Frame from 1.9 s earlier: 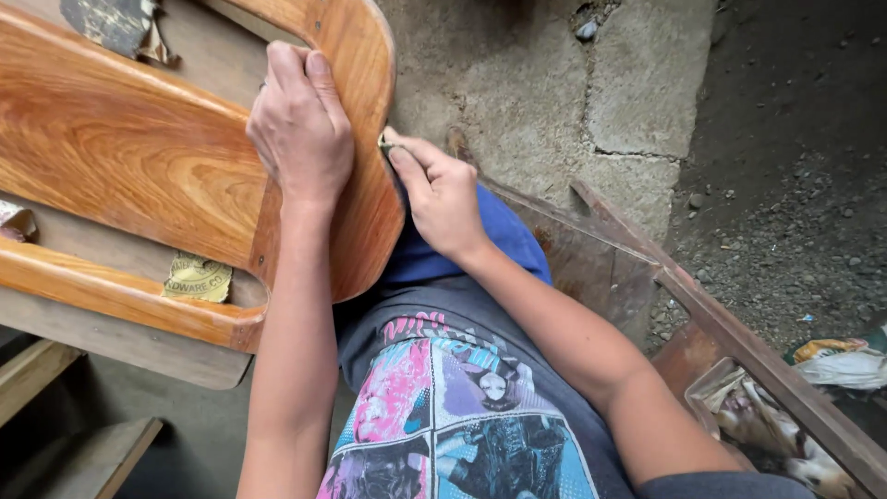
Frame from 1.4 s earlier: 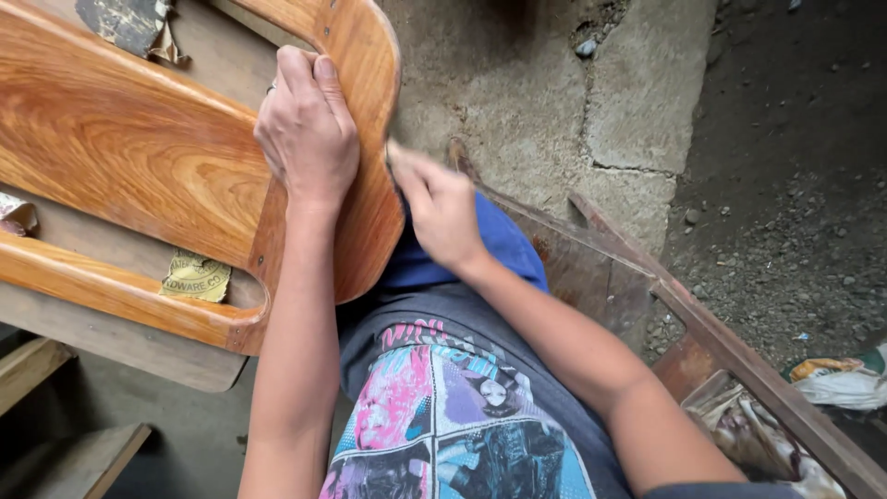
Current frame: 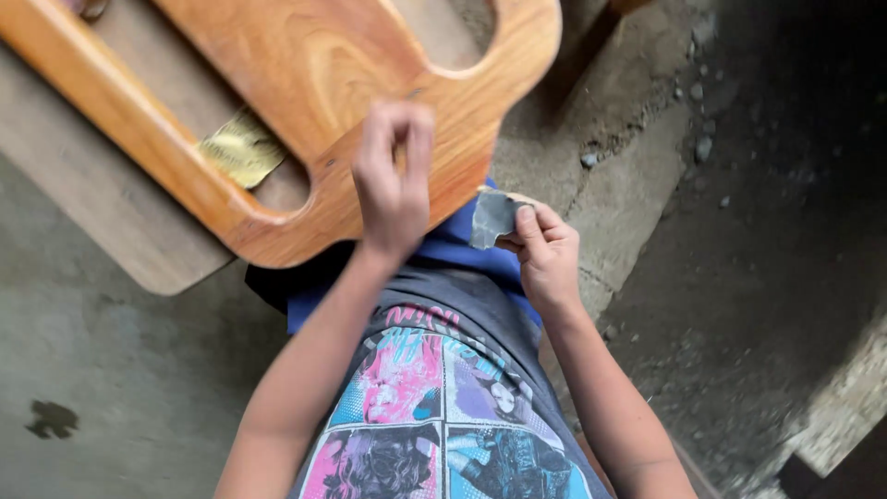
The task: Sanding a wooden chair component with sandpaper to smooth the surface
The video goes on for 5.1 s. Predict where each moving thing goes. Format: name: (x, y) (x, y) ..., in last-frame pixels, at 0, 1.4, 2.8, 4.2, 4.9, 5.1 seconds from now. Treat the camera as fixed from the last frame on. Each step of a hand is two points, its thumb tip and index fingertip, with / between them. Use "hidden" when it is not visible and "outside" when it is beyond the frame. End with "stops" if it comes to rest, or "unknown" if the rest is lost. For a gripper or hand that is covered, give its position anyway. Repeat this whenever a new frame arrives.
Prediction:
wooden chair back frame: (326, 83) (50, 206) (44, 139) outside outside outside
small folded dark sandpaper: (493, 218) (131, 348) (86, 305) (136, 308) outside (4, 289)
left hand: (423, 120)/(428, 126) (137, 348)/(143, 332) (108, 303)/(66, 300) (140, 316)/(140, 301) outside (19, 291)/outside
right hand: (525, 210)/(511, 200) (204, 341)/(216, 333) (160, 235)/(119, 204) (49, 323)/(48, 295) (112, 283)/(115, 263) (111, 291)/(115, 270)

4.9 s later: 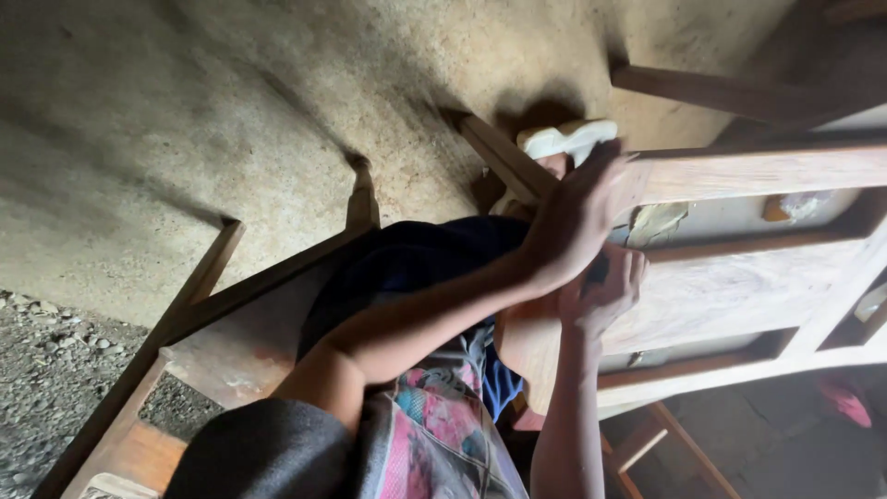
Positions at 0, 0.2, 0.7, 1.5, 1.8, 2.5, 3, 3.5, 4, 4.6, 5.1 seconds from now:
wooden chair back frame: (721, 291) (728, 299) (712, 299) (698, 301) (706, 303) (680, 307) (684, 312) (691, 316) (696, 323) (665, 335) (665, 335)
small folded dark sandpaper: (624, 155) (642, 166) (633, 169) (673, 181) (707, 171) (605, 212) (587, 224) (617, 205) (661, 208) (618, 408) (600, 451)
left hand: (627, 174)/(640, 160) (636, 192)/(651, 170) (624, 172)/(642, 166) (645, 181)/(674, 187) (725, 180)/(706, 173) (577, 230)/(615, 207) (564, 251)/(595, 222) (568, 223)/(628, 203) (661, 209)/(660, 205) (635, 395)/(636, 394) (603, 483)/(624, 450)
right hand: (588, 251)/(596, 250) (586, 256)/(595, 255) (591, 256)/(602, 257) (595, 258)/(610, 253) (608, 252)/(619, 253) (599, 259)/(614, 257) (609, 269)/(621, 270) (611, 269)/(619, 280) (624, 280)/(629, 296) (602, 392)/(599, 389) (605, 457)/(602, 452)

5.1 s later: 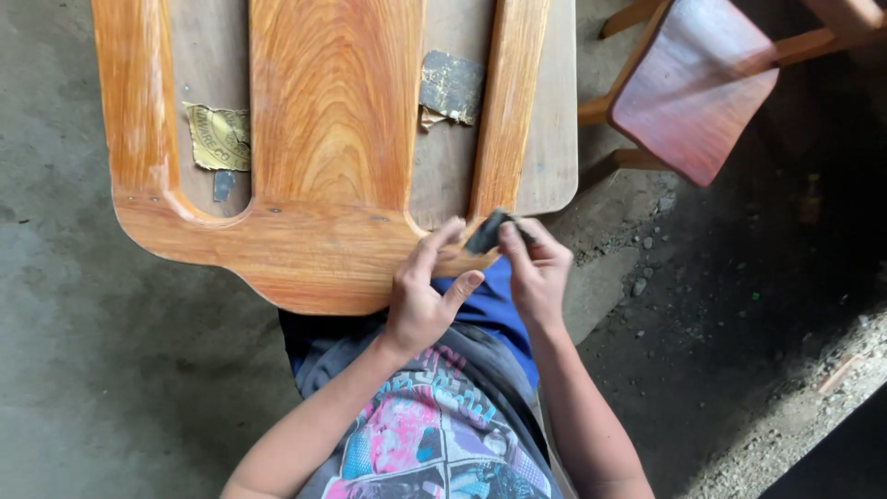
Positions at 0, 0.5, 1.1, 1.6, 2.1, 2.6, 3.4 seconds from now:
wooden chair back frame: (333, 125) (333, 125) (332, 117) (318, 98) (326, 73) (323, 51) (330, 61)
small folded dark sandpaper: (492, 231) (496, 176) (532, 1) outside (530, 136) hidden hidden
left hand: (482, 272)/(459, 222) (495, 191)/(494, 165) (521, 29)/outside (514, 25)/outside (521, 157)/(534, 118) outside unknown
right hand: (506, 225)/(496, 228) (550, 159)/(549, 140) (519, 220)/(519, 220) (518, 222)/(519, 225) stops

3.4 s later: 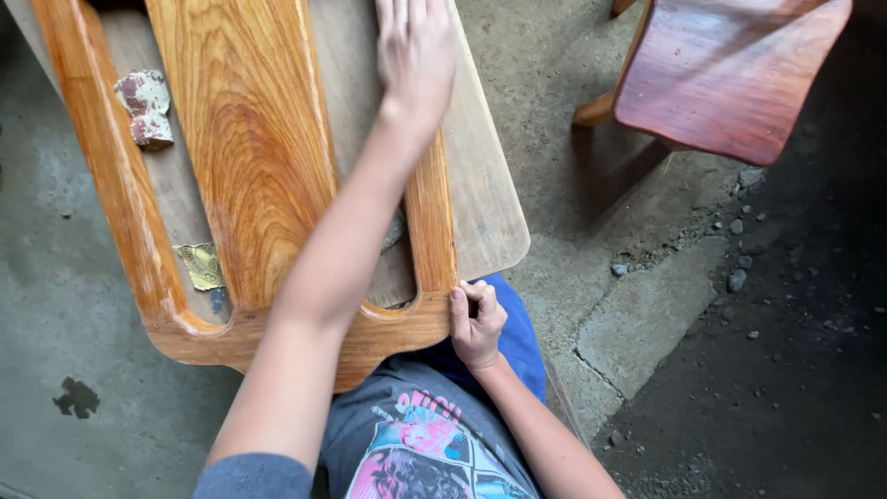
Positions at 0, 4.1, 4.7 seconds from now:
wooden chair back frame: (263, 180) hidden (283, 203)
small folded dark sandpaper: hidden (407, 282) (401, 211)
right hand: (460, 293)/(461, 288) (395, 319)/(396, 282) (389, 264)/(391, 223)

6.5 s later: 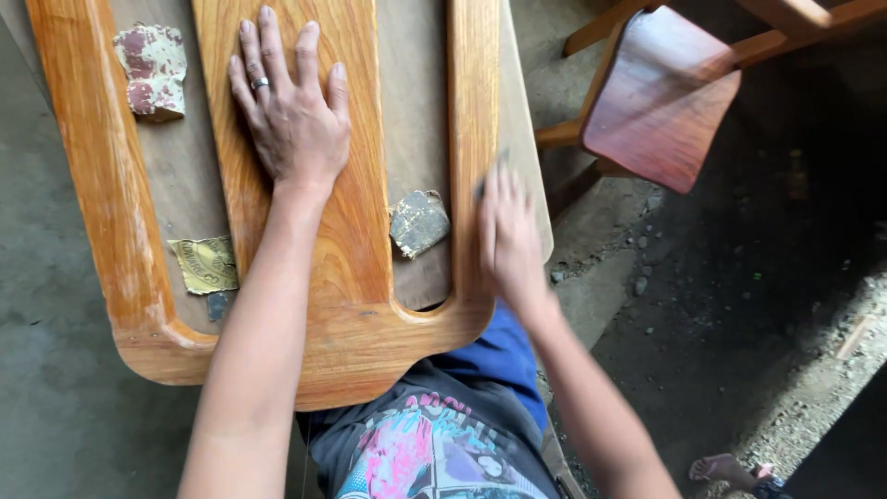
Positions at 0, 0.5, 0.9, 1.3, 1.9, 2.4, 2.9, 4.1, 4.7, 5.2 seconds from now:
wooden chair back frame: (298, 187) (301, 155) (305, 195) (309, 197) (308, 204) (307, 187) (303, 185) (430, 141) (421, 175) (353, 169)
small folded dark sandpaper: (491, 175) (490, 57) outside (450, 273) (459, 231) (467, 195) hidden (525, 227) (514, 164) (420, 330)
left hand: (341, 67)/(311, 26) (338, 59)/(309, 17) (334, 71)/(303, 28) (328, 73)/(301, 36) (329, 68)/(300, 32) (333, 68)/(305, 28) (342, 71)/(316, 36) (490, 293)/(496, 272) (494, 302)/(497, 280) (411, 333)/(414, 297)
right hand: (490, 209)/(491, 169) (485, 80)/(490, 49) (467, 45)/(468, 12) (441, 319)/(441, 283) (432, 43)/(432, 20) (457, 235)/(461, 199) unknown

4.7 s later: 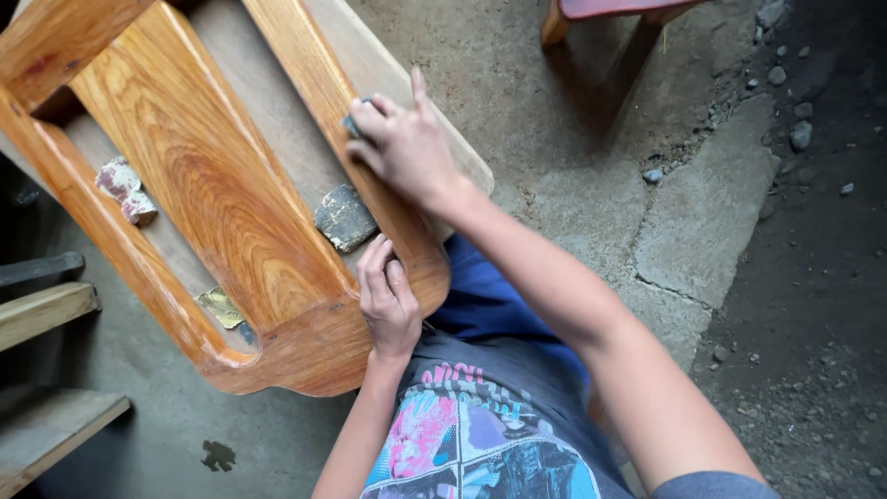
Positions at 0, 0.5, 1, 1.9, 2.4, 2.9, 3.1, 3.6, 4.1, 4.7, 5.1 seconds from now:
wooden chair back frame: (208, 194) (162, 215) (159, 185) (200, 204) (197, 207) (219, 224) (215, 227) (198, 203) (224, 232) (213, 214) (223, 246)
small folded dark sandpaper: (355, 122) (313, 318) (312, 345) (271, 238) (194, 102) (292, 278) (322, 321) (211, 48) (317, 276) (262, 202) (222, 149)
left hand: (388, 266)/(386, 244) (305, 323)/(309, 289) (311, 350)/(302, 330) (284, 246)/(265, 221) (197, 104)/(179, 78) (311, 288)/(279, 258) (361, 339)/(327, 313) (220, 61)/(203, 47) (350, 287)/(323, 266) (215, 80)/(203, 58) (230, 149)/(223, 143)
right hand: (354, 144)/(352, 114) (314, 315)/(326, 313) (265, 120)/(255, 72) (260, 86)/(253, 35) (264, 88)/(253, 36) (276, 95)/(257, 52) (275, 95)/(253, 47) (282, 87)/(261, 32) (278, 92)/(261, 50) (281, 88)/(267, 44) (273, 93)/(257, 53)

